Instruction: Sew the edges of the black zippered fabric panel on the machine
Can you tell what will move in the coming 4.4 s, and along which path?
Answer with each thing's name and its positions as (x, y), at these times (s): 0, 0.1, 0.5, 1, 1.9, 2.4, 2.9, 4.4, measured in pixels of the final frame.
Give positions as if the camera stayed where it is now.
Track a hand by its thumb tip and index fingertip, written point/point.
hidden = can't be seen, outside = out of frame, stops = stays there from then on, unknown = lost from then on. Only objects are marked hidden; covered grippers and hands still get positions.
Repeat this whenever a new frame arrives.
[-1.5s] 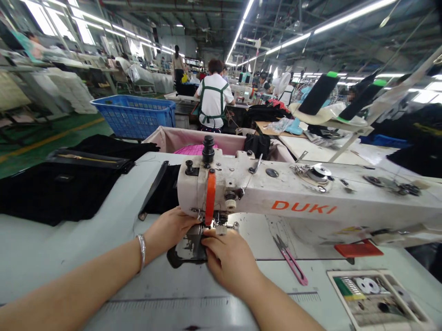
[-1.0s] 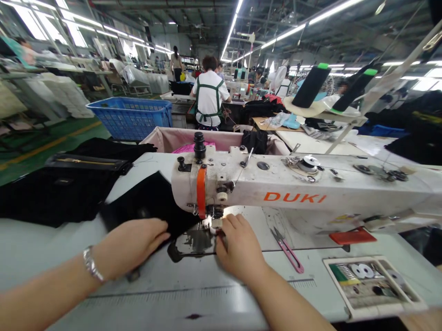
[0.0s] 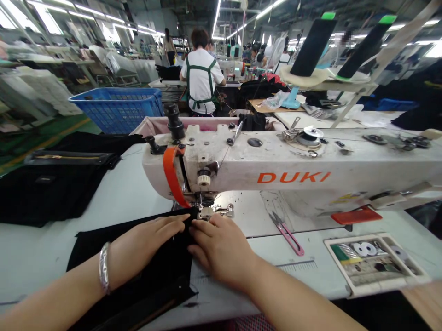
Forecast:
black zippered fabric panel: (135, 271) (138, 273) (148, 277) (134, 259) (137, 245) (143, 212) (146, 196) (146, 195)
left hand: (166, 235)/(188, 229) (166, 234)/(191, 228) (182, 241)/(201, 238) (191, 298)/(202, 246) (192, 273)/(198, 244) (192, 236)/(197, 219) (178, 230)/(190, 229) (191, 211)/(196, 215)
right hand: (190, 248)/(189, 232) (188, 252)/(191, 235) (193, 260)/(195, 242) (200, 271)/(202, 279) (211, 247)/(200, 249) (214, 237)/(197, 226) (214, 218)/(222, 229) (207, 227)/(197, 218)

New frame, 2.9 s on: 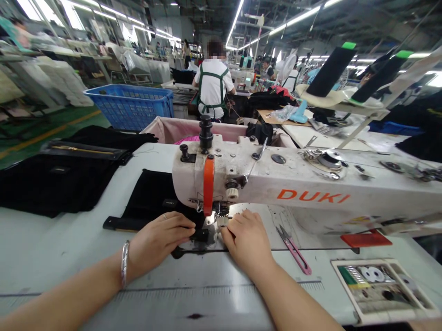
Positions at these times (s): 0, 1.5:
left hand: (186, 235)/(197, 235) (199, 217)/(203, 221)
right hand: (222, 226)/(229, 238) (214, 235)/(204, 224)

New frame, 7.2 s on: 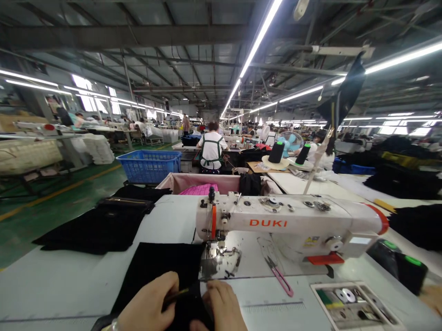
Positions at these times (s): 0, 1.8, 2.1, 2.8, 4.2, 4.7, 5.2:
black zippered fabric panel: (162, 276) (178, 320) (170, 305) (158, 285) (165, 270) (169, 271) (171, 266)
left hand: (169, 302)/(175, 302) (164, 301)/(168, 291) unknown
right hand: (201, 322)/(203, 302) (198, 322)/(201, 322) unknown

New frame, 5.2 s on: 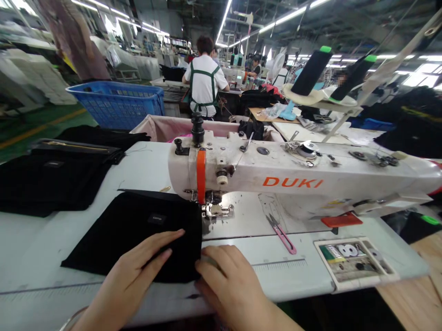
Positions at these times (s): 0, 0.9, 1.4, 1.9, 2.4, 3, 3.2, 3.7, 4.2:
black zippered fabric panel: (142, 234) (141, 236) (143, 236) (142, 237) (144, 224) (148, 219) (148, 218) (151, 203) (148, 184)
left hand: (170, 250)/(181, 232) (169, 251)/(178, 234) (172, 270)/(196, 248) (173, 276)/(202, 255) (169, 261)/(202, 242) (180, 267)/(198, 265) (183, 266)/(199, 266) (187, 239)/(199, 242) (193, 212)/(199, 213)
right hand: (200, 284)/(195, 269) (202, 286)/(198, 287) (198, 286)/(193, 282) (196, 282)/(198, 287) (198, 267)/(196, 273) (203, 272)/(199, 274) (205, 271)/(199, 273) (203, 255)/(196, 248) (205, 234)/(198, 224)

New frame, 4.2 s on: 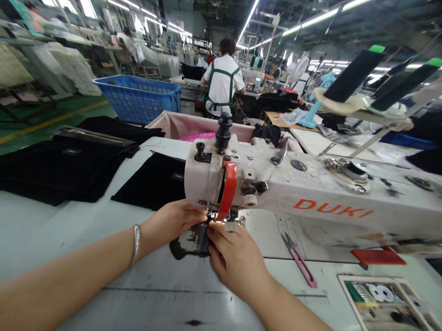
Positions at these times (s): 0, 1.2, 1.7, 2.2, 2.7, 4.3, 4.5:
black zippered fabric panel: (157, 184) (147, 258) (161, 286) (153, 293) (153, 300) (158, 265) (163, 251)
left hand: (201, 218)/(207, 220) (184, 248)/(203, 236) (191, 237)/(209, 226) unknown
right hand: (212, 247)/(206, 234) (231, 229)/(225, 229) (211, 251)/(202, 246) (205, 268)/(200, 255) outside outside (198, 329)/(191, 328)

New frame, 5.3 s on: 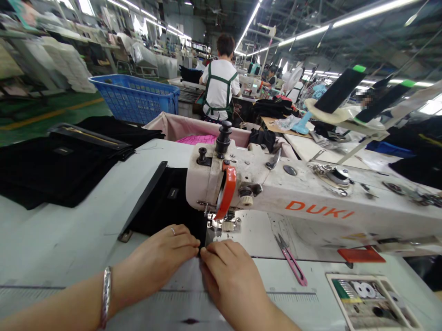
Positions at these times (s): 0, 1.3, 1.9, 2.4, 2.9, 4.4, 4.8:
black zippered fabric panel: (169, 204) hidden (136, 268) (140, 268) (140, 267) (159, 210) (158, 202)
right hand: (205, 265)/(198, 254) (226, 237)/(219, 234) (211, 255)/(202, 252) (214, 293)/(205, 304) (219, 287)/(208, 288) (211, 243)/(211, 243) (211, 241)/(204, 241)

